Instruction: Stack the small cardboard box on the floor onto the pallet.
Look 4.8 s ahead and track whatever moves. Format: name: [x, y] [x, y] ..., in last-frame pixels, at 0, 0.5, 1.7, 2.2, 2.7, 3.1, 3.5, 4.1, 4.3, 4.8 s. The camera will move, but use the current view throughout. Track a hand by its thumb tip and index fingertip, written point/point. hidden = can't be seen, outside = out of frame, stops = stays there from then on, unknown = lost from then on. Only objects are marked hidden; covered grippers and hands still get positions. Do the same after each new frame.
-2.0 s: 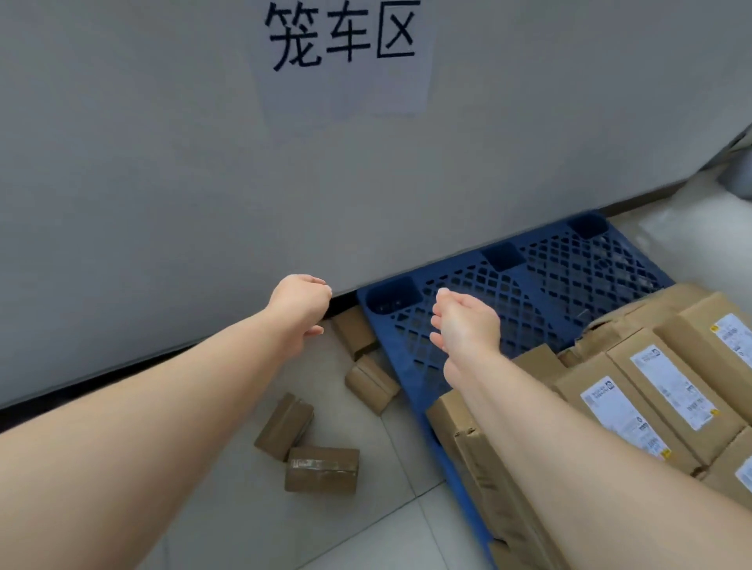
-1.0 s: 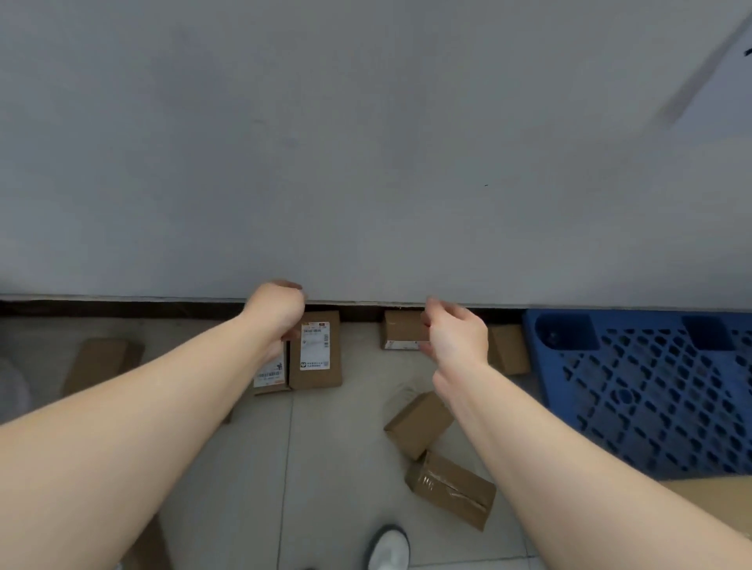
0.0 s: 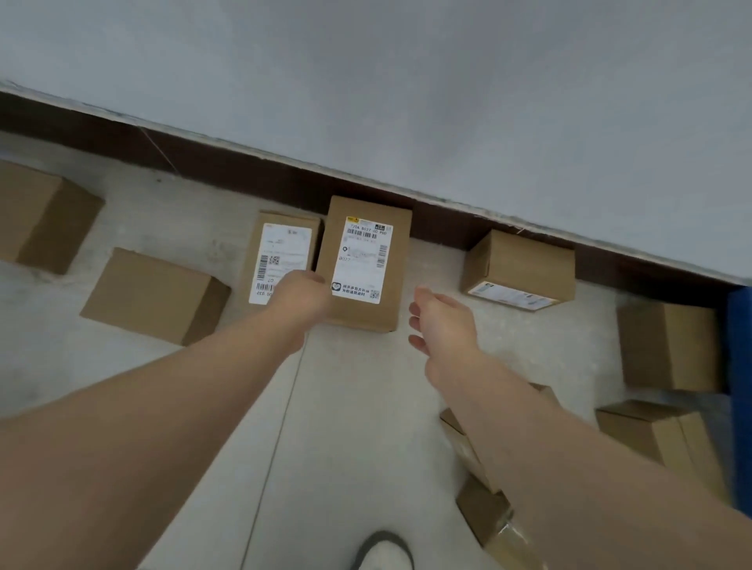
cardboard box with white shipping label: [364, 263] [368, 270] outside hidden hidden hidden hidden hidden hidden hidden
right hand: [416, 286]/[411, 297] [414, 302]/[405, 303] unknown

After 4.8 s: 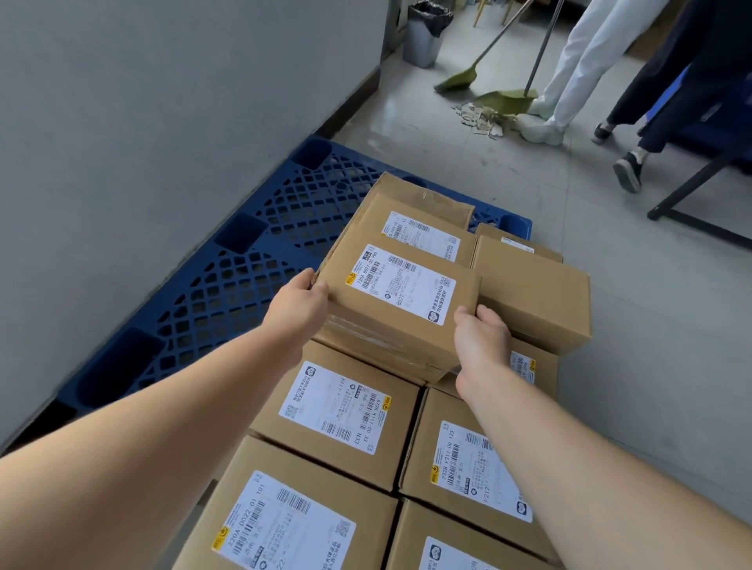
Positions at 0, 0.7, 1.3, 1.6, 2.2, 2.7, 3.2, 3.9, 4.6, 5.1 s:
cardboard box with white shipping label: [398, 299] [378, 285] stops
left hand: [319, 276]/[314, 265] [141, 338]/[162, 339] outside unknown
right hand: [464, 307]/[473, 301] [386, 310]/[388, 291] outside outside unknown

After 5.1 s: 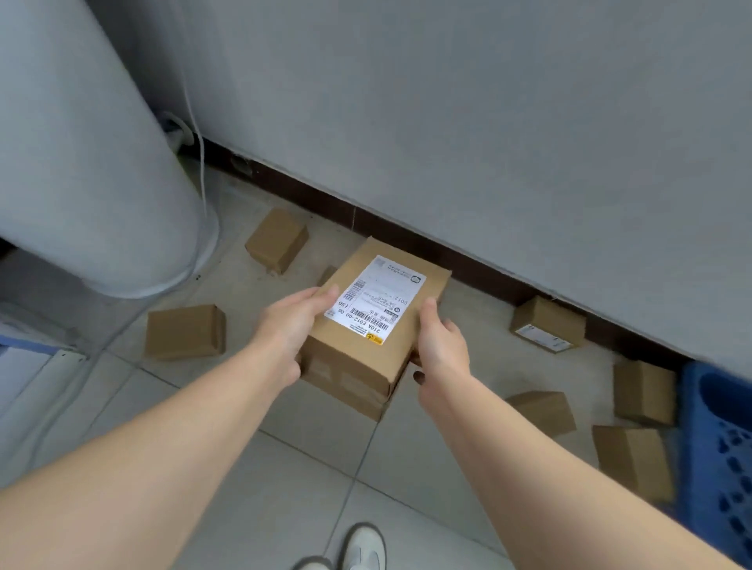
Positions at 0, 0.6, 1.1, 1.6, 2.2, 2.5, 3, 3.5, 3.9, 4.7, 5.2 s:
cardboard box with white shipping label: [374, 317] [646, 332] outside outside hidden hidden hidden hidden hidden hidden hidden
left hand: [341, 292]/[335, 289] [636, 314]/[616, 285] outside unknown
right hand: [426, 296]/[425, 315] outside/[738, 378] outside unknown

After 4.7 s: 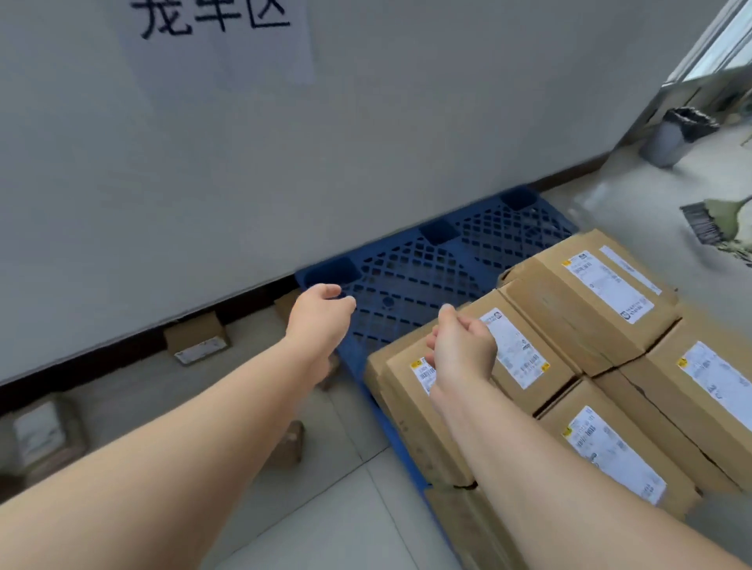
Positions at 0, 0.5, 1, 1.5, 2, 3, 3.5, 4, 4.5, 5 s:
small cardboard box with white and yellow label: hidden outside outside outside outside outside outside outside outside [256, 360]
left hand: [345, 296]/[338, 283] outside outside outside outside outside outside outside outside [161, 327]/[176, 330]
right hand: [447, 308]/[442, 315] [101, 338]/[85, 355] outside outside outside outside outside outside outside [262, 369]/[280, 389]

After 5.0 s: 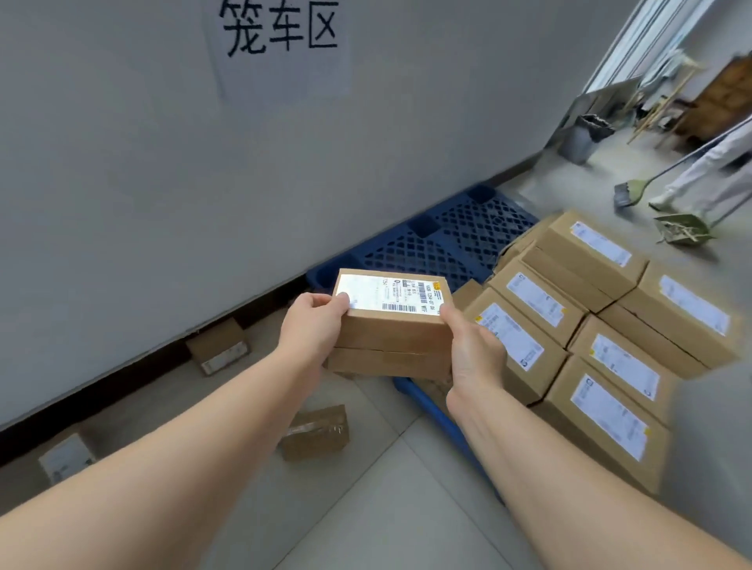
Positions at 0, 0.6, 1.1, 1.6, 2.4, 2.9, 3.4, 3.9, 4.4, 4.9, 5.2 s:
small cardboard box with white and yellow label: [391, 317] [556, 307] [569, 297] [568, 291] [560, 295] stops
small taped cardboard box with worn edges: [314, 431] [314, 431] [314, 431] [314, 431] [314, 431] [314, 431] [314, 431] [319, 434] [344, 309] [488, 223] [589, 250]
left hand: [341, 291]/[337, 296] [521, 284]/[524, 276] [545, 276]/[538, 263] [546, 269]/[538, 259] [431, 271]/[430, 271] [321, 332]/[324, 333] [292, 401]/[290, 405] [292, 412]/[287, 423] [306, 297]/[311, 307] [457, 196]/[458, 197] [566, 217]/[572, 217]
right hand: [443, 306]/[440, 326] [604, 322]/[609, 327] [605, 317]/[609, 321] [603, 314]/[609, 319] [500, 308]/[502, 305] [391, 332]/[391, 336] [353, 391]/[350, 403] [345, 399]/[342, 411] [390, 310]/[389, 317] [557, 236]/[550, 242] [677, 270]/[668, 273]

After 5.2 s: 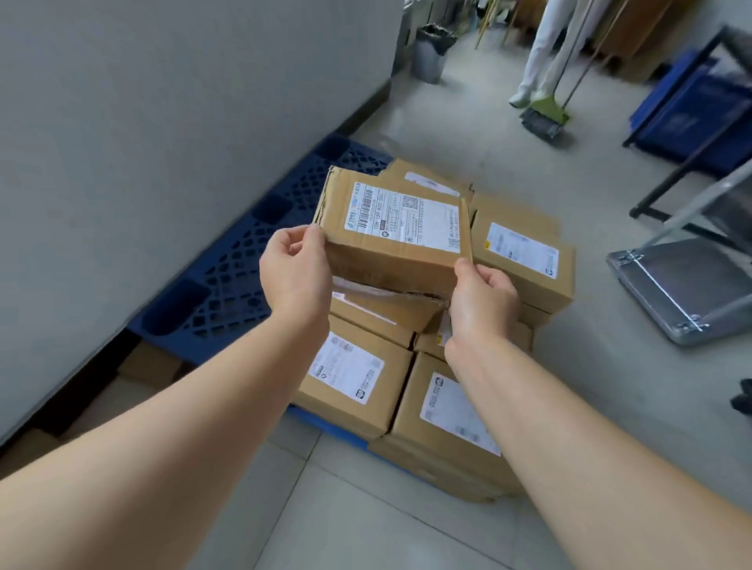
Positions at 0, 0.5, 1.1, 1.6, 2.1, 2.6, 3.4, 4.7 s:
small taped cardboard box with worn edges: [394, 233] [510, 297] [483, 315] [492, 318] [492, 318] [492, 318] hidden hidden
small taped brown cardboard box: [124, 516] [124, 516] [124, 516] [124, 516] [124, 516] [124, 516] [124, 516] [35, 416]
left hand: [314, 227]/[321, 226] [464, 277]/[466, 277] [449, 318]/[439, 300] [420, 314]/[407, 301] [268, 311]/[270, 297] [38, 412]/[48, 400] [5, 539]/[10, 535] outside
right hand: [467, 256]/[461, 261] [591, 333]/[586, 333] [544, 355]/[544, 345] [482, 350]/[477, 356] [356, 309]/[350, 311] [152, 363]/[146, 378] [69, 469]/[67, 486] [72, 375]/[85, 387]

